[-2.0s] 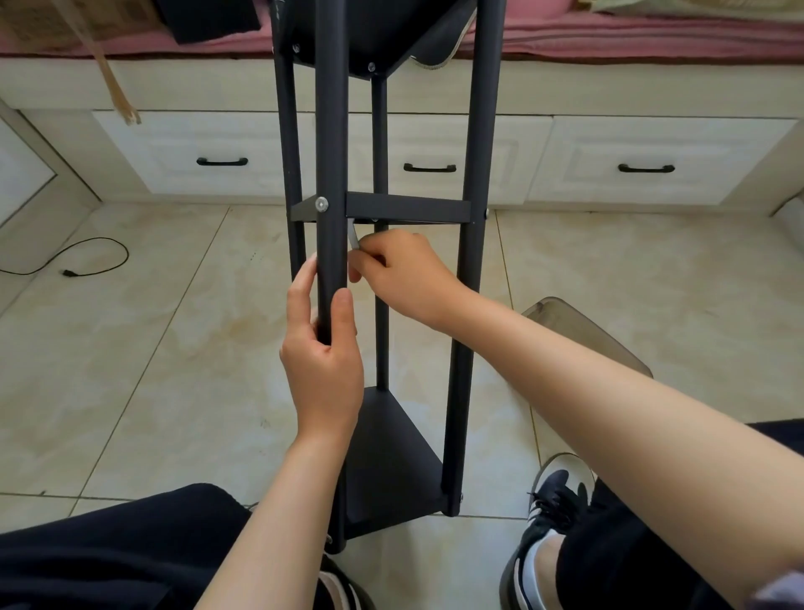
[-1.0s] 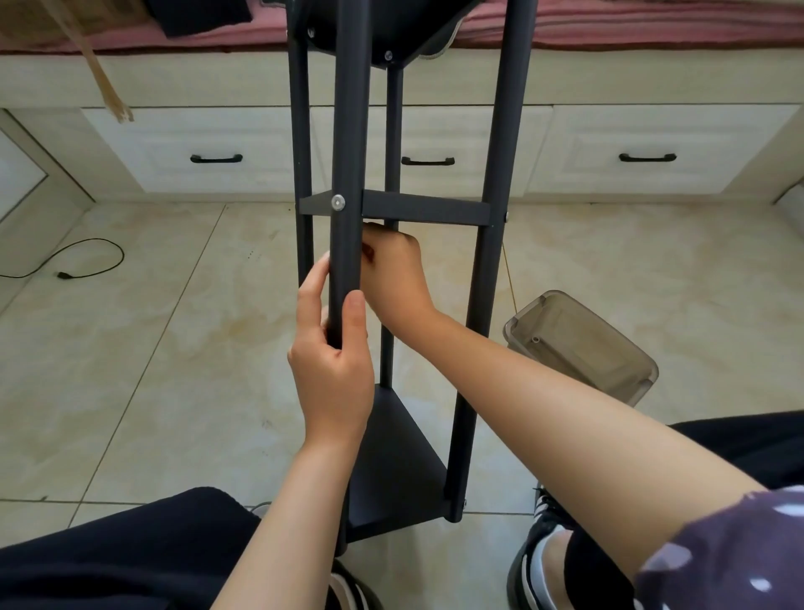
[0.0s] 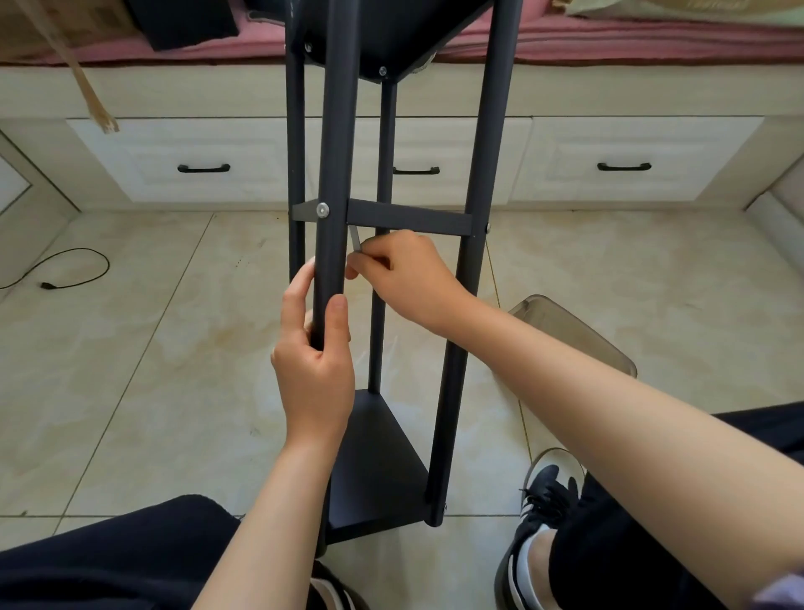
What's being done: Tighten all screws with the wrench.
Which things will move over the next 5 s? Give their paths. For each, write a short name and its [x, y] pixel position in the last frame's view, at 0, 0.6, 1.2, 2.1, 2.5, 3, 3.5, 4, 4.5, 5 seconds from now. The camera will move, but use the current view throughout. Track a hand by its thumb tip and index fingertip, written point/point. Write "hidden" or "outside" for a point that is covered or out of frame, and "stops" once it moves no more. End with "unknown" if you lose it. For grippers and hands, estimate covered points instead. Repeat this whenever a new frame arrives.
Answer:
black three-tier shelf: [379, 216] [366, 216] [354, 213] [366, 215] [365, 214] [367, 215] [379, 218] [404, 228] [388, 230] [375, 231]
small silver wrench: [356, 241] [345, 241] [336, 240] [335, 244] [356, 256] [383, 271] [410, 286] [541, 353] [541, 354] hidden
left hand: [337, 294]/[317, 255] [323, 293]/[305, 257] [315, 292]/[297, 258] [325, 296]/[305, 260] [322, 297]/[302, 259] [319, 299]/[303, 262] [341, 297]/[318, 264] [362, 309]/[357, 302] [328, 311]/[329, 306] [350, 315]/[334, 321]
right hand: [352, 249]/[346, 273] [326, 242]/[328, 268] [331, 256]/[327, 278] [333, 250]/[340, 287] [322, 249]/[322, 272] [318, 246]/[315, 267] [405, 306]/[392, 319] [549, 364]/[545, 376] [554, 360]/[561, 373] [480, 161]/[461, 194]

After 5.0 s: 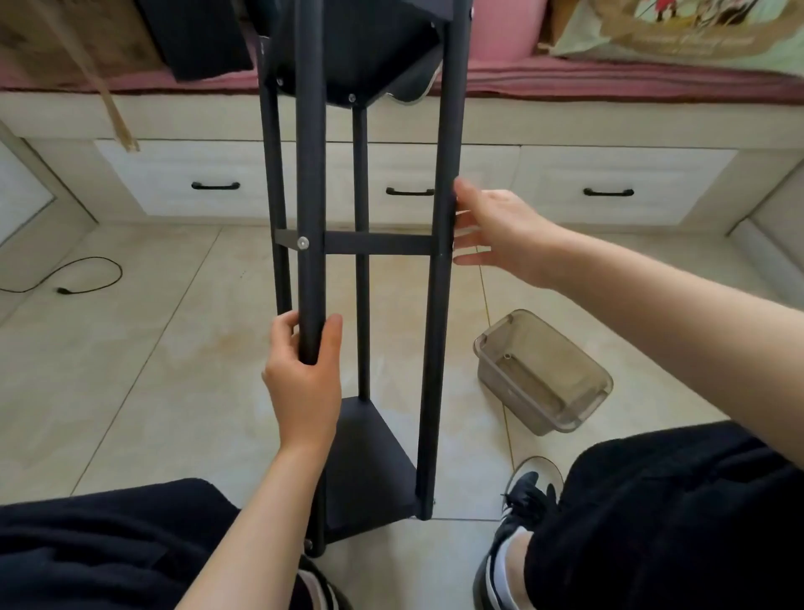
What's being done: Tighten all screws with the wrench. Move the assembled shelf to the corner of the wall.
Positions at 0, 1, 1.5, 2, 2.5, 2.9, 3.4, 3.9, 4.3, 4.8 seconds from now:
black three-tier shelf: [359, 243] [364, 238] [373, 248] [374, 247] [369, 241] [372, 226] [383, 209] [389, 135] [388, 73] outside
left hand: [335, 315]/[322, 320] [390, 343]/[376, 327] [427, 354]/[419, 342] [364, 332]/[356, 339] [255, 176]/[209, 127] [239, 151]/[226, 134] [183, 69]/[244, 116] outside/[289, 45] outside/[306, 20] outside
right hand: [452, 185]/[438, 212] [457, 238]/[447, 193] [485, 245]/[474, 206] [480, 241]/[479, 232] [407, 212]/[401, 183] [464, 159]/[467, 139] [494, 53]/[514, 57] outside/[495, 6] outside/[468, 13] outside

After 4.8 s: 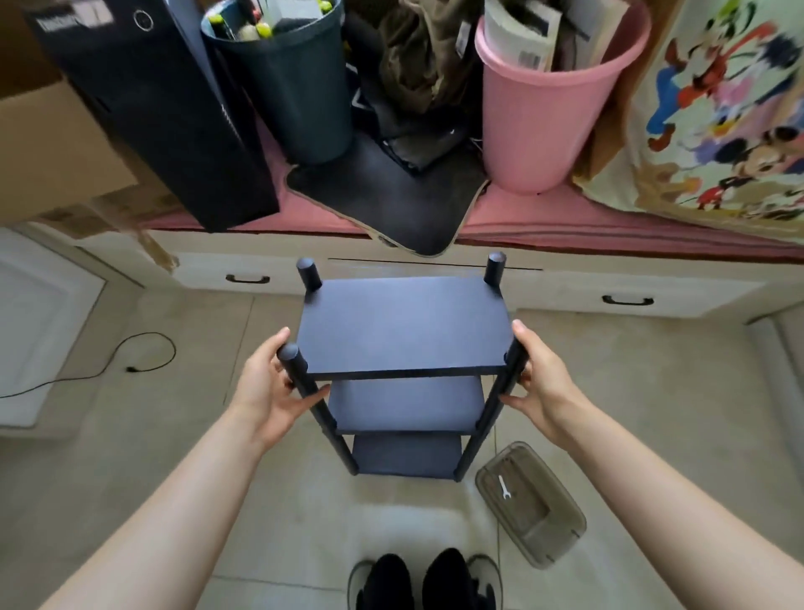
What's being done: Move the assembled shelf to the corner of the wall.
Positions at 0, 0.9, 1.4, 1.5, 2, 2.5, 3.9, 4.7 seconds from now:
black three-tier shelf: [406, 384] outside hidden hidden hidden hidden outside outside
left hand: [297, 334]/[299, 358] outside unknown
right hand: [507, 323]/[492, 336] outside unknown

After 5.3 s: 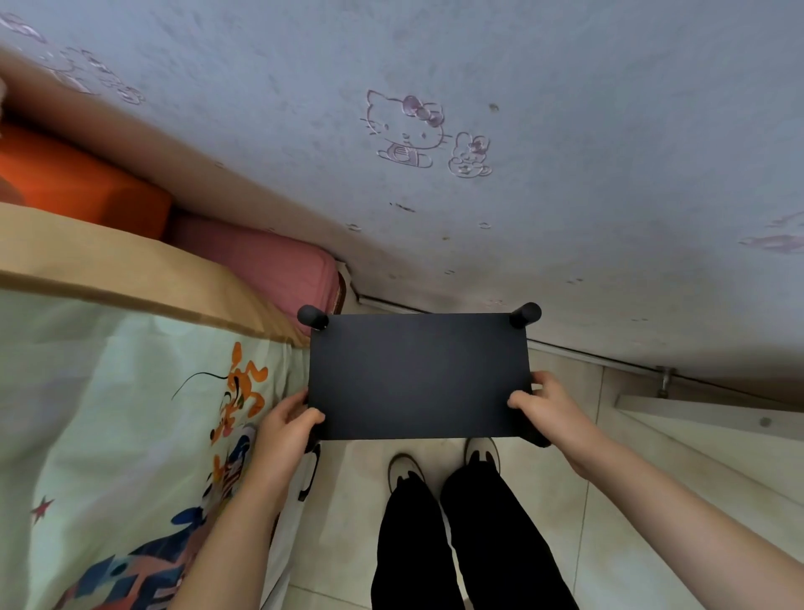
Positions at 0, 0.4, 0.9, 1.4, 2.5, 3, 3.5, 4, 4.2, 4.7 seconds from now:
black three-tier shelf: [421, 376] [422, 375] [444, 364] [459, 363] [427, 344] [422, 341] [422, 325] [423, 310] [420, 319] [425, 311]
left hand: [319, 411]/[309, 384] [322, 345]/[314, 341] [350, 323]/[340, 310] [365, 349]/[351, 329] [319, 371]/[315, 348] [314, 378]/[315, 352] [313, 351]/[311, 330] [314, 318]/[314, 304] [319, 330]/[315, 312] [321, 318]/[322, 301]
right hand: [511, 400]/[517, 382] [507, 345]/[511, 345] [530, 335]/[527, 345] [554, 317]/[578, 296] [528, 294]/[522, 287] [518, 292]/[514, 285] [513, 277]/[519, 292] [519, 268]/[522, 286] [509, 281]/[509, 298] [488, 358]/[497, 354]

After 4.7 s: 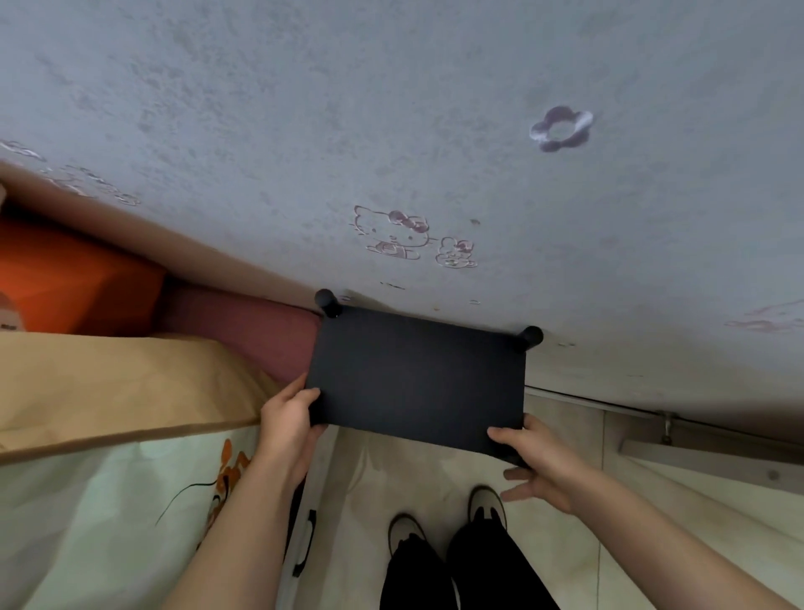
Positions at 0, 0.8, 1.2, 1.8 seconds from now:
black three-tier shelf: [418, 382] [417, 392] [416, 394] [419, 416]
left hand: [313, 392]/[314, 372] [318, 395]/[304, 383] [321, 420]/[294, 396] [339, 504]/[325, 451]
right hand: [485, 429]/[494, 423] [500, 459]/[498, 435] [498, 456]/[502, 444] [535, 492]/[534, 455]

